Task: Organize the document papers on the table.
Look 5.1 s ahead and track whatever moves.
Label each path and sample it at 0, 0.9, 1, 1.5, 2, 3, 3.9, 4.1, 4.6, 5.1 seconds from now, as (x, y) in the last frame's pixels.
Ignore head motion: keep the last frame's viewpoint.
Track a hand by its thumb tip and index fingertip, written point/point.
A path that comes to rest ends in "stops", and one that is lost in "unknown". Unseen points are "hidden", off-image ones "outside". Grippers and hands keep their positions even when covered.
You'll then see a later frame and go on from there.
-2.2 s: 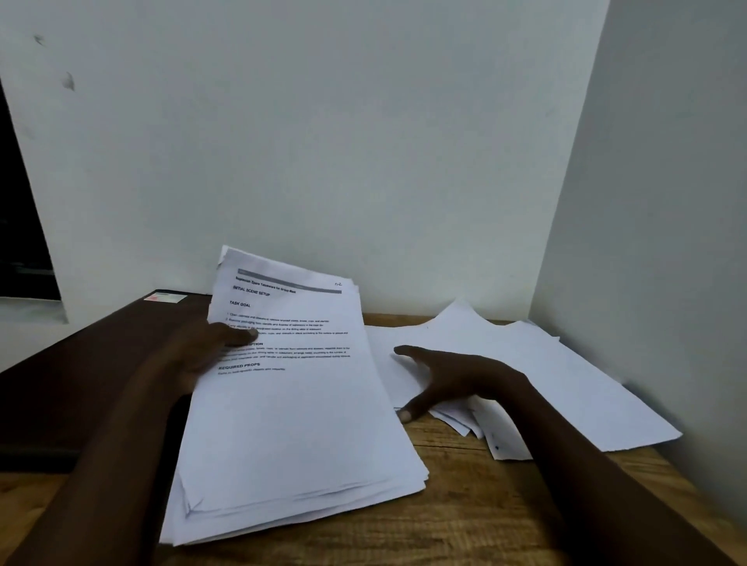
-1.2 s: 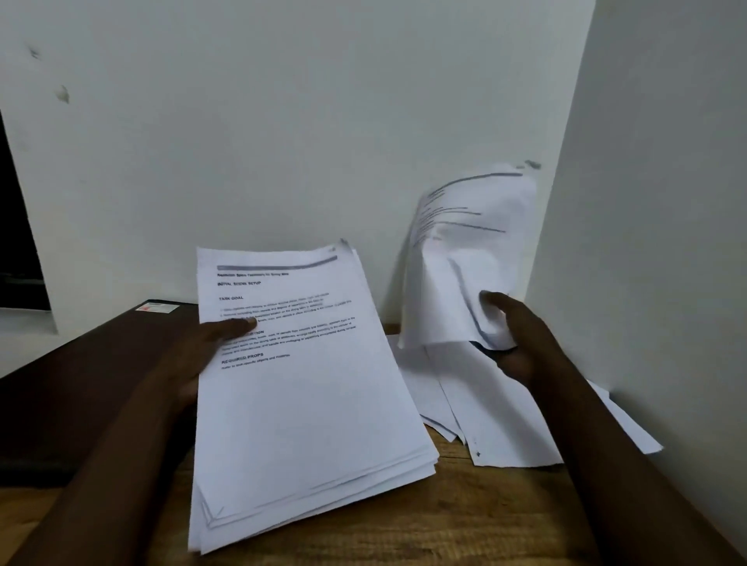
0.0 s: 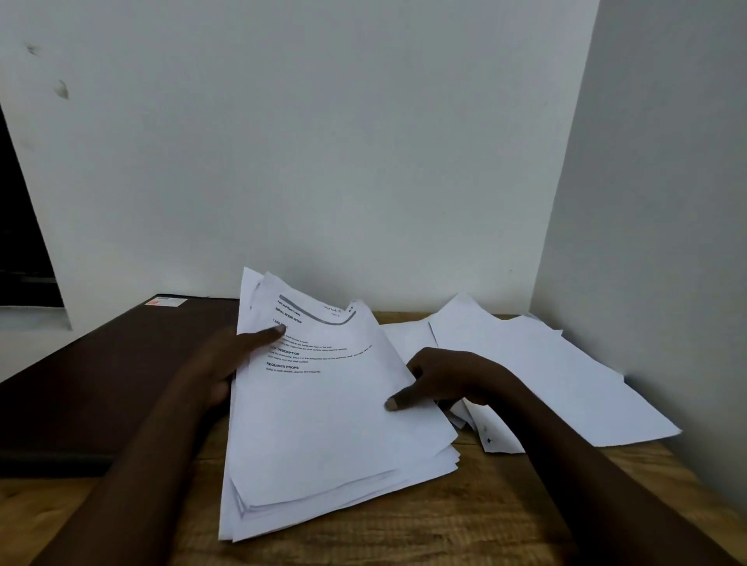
stack of printed papers: (324, 426) (348, 422) (350, 423) (352, 426) (358, 469) (351, 429) (346, 438) (358, 437) (342, 406) (299, 419)
printed sheet with short list: (330, 394) (350, 407) (352, 407) (353, 412) (358, 480) (348, 431) hidden hidden hidden hidden
printed sheet with creased corner: (554, 383) (554, 383) (550, 385) (438, 283) (388, 364) (377, 336) (367, 432) (367, 431) (337, 383) (297, 376)
left hand: (285, 333)/(288, 333) (295, 359)/(309, 348) (296, 360)/(310, 348) (303, 362)/(317, 350) (308, 349)/(318, 344) (303, 339)/(308, 334) (315, 320)/(328, 324) (331, 360)/(330, 334) (297, 325)/(303, 327) (260, 338)/(243, 337)
right hand: (384, 404)/(402, 396) (441, 371)/(467, 343) (449, 374)/(465, 349) (468, 266)/(461, 252) (428, 343)/(425, 339) (359, 394)/(377, 327) (302, 359)/(315, 336) (313, 355)/(341, 323) (382, 334)/(378, 339) (410, 398)/(428, 343)

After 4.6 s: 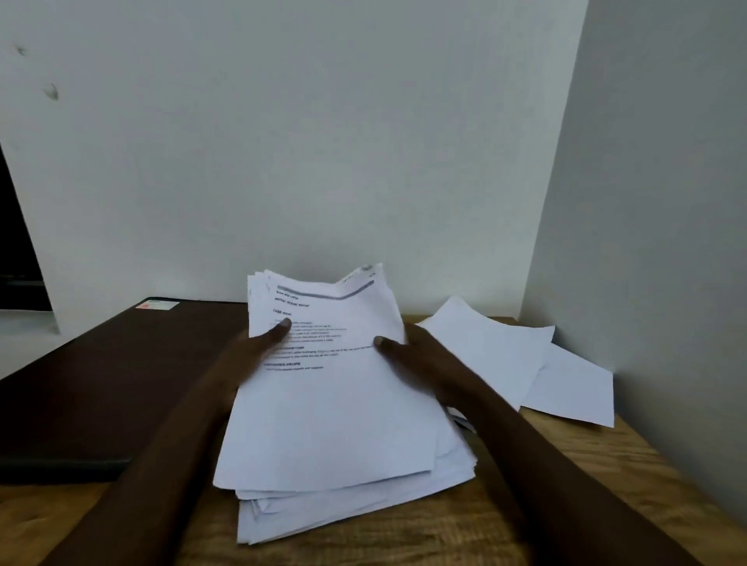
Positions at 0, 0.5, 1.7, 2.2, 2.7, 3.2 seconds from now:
stack of printed papers: (335, 408) (293, 422) (307, 417) (294, 429) (281, 443) (325, 427)
printed sheet with creased corner: (330, 385) (290, 378) (300, 382) (298, 353) (295, 325) hidden
small bunch of printed sheets: hidden (480, 350) (430, 248) (311, 412) (351, 421) (336, 404)
left hand: (290, 328)/(297, 329) (253, 341)/(236, 340) (273, 347)/(275, 341) unknown
right hand: (375, 337)/(371, 342) (403, 400)/(420, 345) (467, 252)/(462, 212) (419, 366)/(408, 350) (403, 332)/(406, 319) (382, 286)/(406, 268)

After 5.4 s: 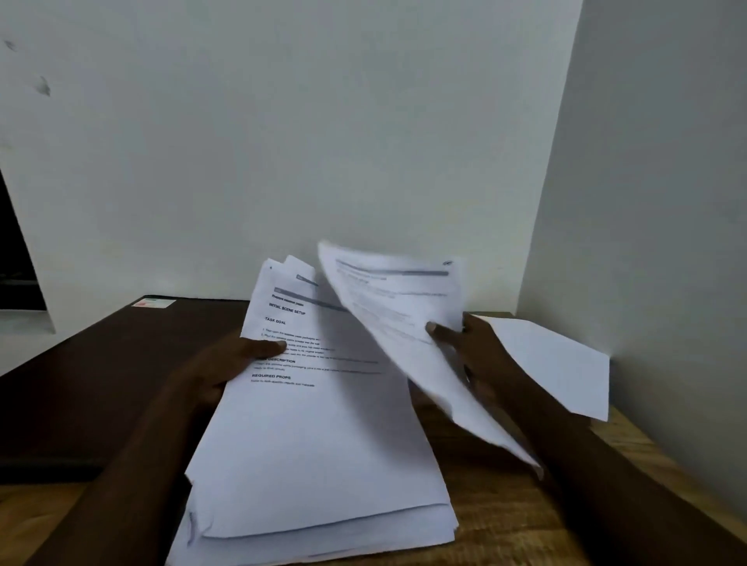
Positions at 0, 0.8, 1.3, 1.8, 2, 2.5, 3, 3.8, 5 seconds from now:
stack of printed papers: (315, 426) hidden hidden (330, 425) (305, 442) (347, 431) (430, 175) (408, 273) (378, 349)
white printed sheet: (414, 333) hidden hidden (333, 416) (295, 436) hidden hidden hidden hidden
white printed sheet: (549, 362) (549, 362) (501, 365) (447, 295) (400, 367) (358, 411) (444, 202) (482, 257) (491, 303)
right hand: (429, 328)/(428, 319) (420, 371)/(458, 326) (438, 361)/(449, 336) (472, 299)/(464, 294) (433, 332)/(434, 326) (376, 373)/(387, 352) (476, 215)/(478, 201) (458, 235)/(470, 221) (428, 275)/(418, 266)

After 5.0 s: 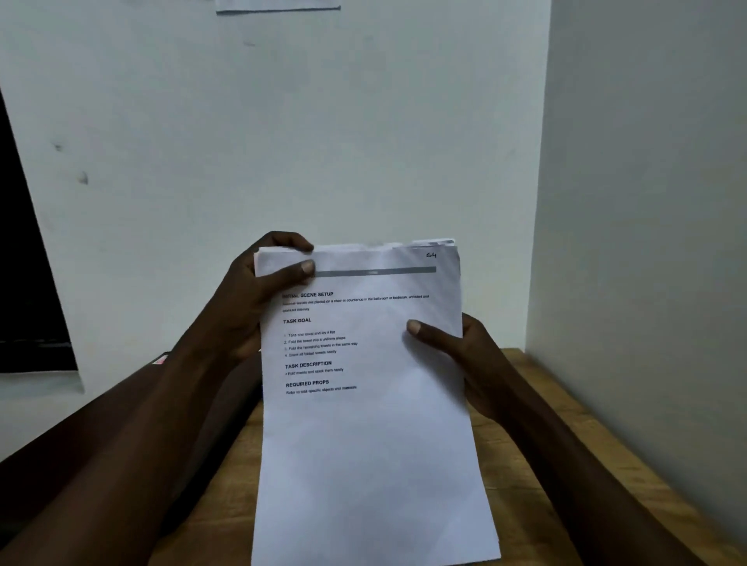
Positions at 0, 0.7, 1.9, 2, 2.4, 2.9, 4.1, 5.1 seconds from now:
stack of printed papers: (368, 403) (361, 421) (372, 449) (368, 454) (332, 455) (342, 459) (284, 469) (333, 449)
small bunch of printed sheets: hidden hidden hidden hidden hidden hidden (269, 456) (325, 451)
white printed sheet: hidden hidden hidden hidden (329, 456) (341, 460) (385, 417) (532, 431)
white printed sheet: (368, 403) (362, 422) (375, 443) (382, 438) (472, 425) (524, 425) (564, 425) hidden
left hand: (320, 270)/(308, 252) (332, 397)/(332, 377) (305, 385)/(317, 378) (305, 385)/(316, 376) (305, 390)/(305, 383) (291, 402)/(298, 388) (281, 372)/(302, 370) (282, 379)/(295, 383)
right hand: (411, 328)/(405, 317) (400, 373)/(395, 372) (421, 394)/(433, 383) (428, 389)/(440, 389) (506, 375)/(503, 371) (470, 417)/(484, 390) (440, 365)/(438, 370) (435, 416)/(441, 391)

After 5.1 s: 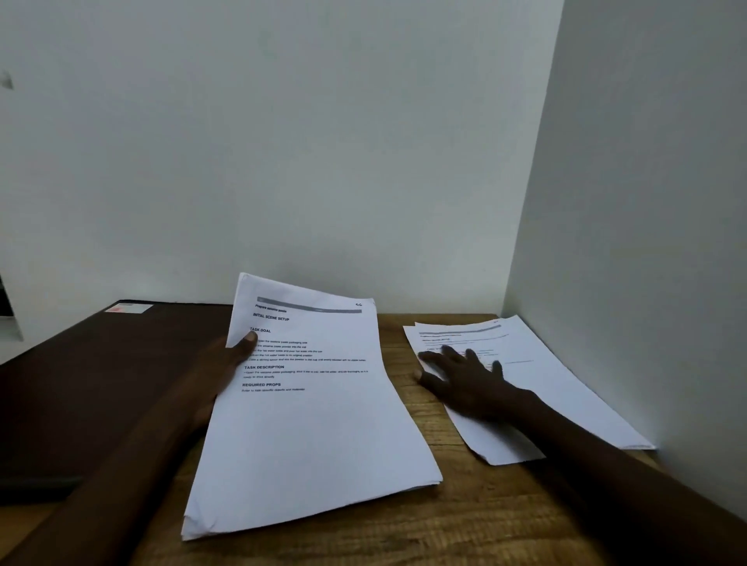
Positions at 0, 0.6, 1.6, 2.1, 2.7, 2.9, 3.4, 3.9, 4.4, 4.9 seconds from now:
stack of printed papers: (309, 405) (313, 404) (307, 399) (310, 402) (298, 409) (270, 413) (305, 404) (308, 406) (299, 403) (309, 400)
printed sheet with creased corner: hidden hidden hidden hidden hidden (229, 410) (284, 414) (290, 415) (424, 330) (496, 397)
small bunch of printed sheets: (309, 405) (314, 401) (506, 365) (530, 394) (530, 394) (530, 394) hidden hidden hidden hidden
white printed sheet: (514, 391) (528, 387) hidden hidden hidden hidden hidden hidden hidden hidden
white printed sheet: hidden hidden (304, 400) (309, 403) (338, 405) (375, 367) (500, 375) (522, 384) hidden hidden
left hand: (257, 332)/(269, 337) (256, 321)/(278, 320) (251, 332)/(265, 329) (257, 333)/(272, 328) (251, 322)/(272, 321) (250, 329)/(266, 331) (248, 328)/(264, 327) (252, 323)/(270, 322) (245, 319)/(261, 319) (249, 322)/(263, 324)
right hand: (415, 375)/(421, 351) (371, 351)/(387, 336) (552, 322)/(556, 323) (414, 328)/(425, 338) (396, 353)/(389, 341) (431, 335)/(435, 346) (548, 344)/(546, 331) (370, 347)/(386, 326) (484, 301)/(482, 317) (551, 356)/(548, 345)

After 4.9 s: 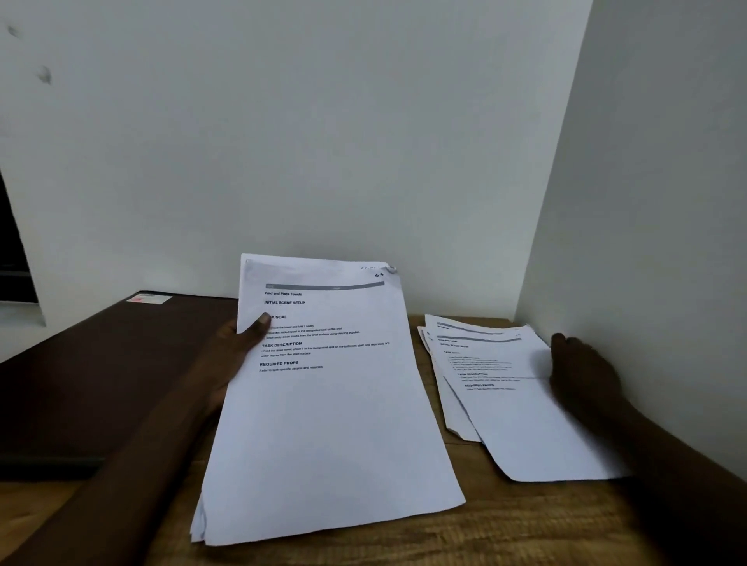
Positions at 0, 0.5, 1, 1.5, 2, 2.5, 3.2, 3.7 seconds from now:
stack of printed papers: (327, 394) (330, 395) (316, 389) (319, 388) (321, 392) (311, 395) (314, 394) (290, 403)
printed sheet with short list: (327, 394) (332, 395) (485, 317) (531, 413) (559, 429) (559, 429) hidden hidden
printed sheet with creased corner: (514, 399) (546, 426) (546, 426) hidden hidden hidden hidden hidden
printed sheet with dense text: hidden hidden (309, 392) (314, 390) (320, 397) (455, 322) (528, 403) (528, 403)
printed sheet with numbered list: hidden hidden hidden hidden hidden (315, 395) (317, 394) (351, 388)
left hand: (271, 316)/(284, 319) (268, 308)/(288, 314) (260, 307)/(275, 311) (262, 307)/(279, 311) (259, 300)/(285, 303) (254, 310)/(273, 306) (259, 309)/(278, 307) (258, 305)/(281, 309)
right hand: (566, 362)/(563, 351) (385, 338)/(404, 316) (517, 283)/(524, 303) (517, 354)/(526, 332) (382, 332)/(401, 314) (504, 286)/(512, 302) (450, 315)/(459, 328) (420, 320)/(418, 316)

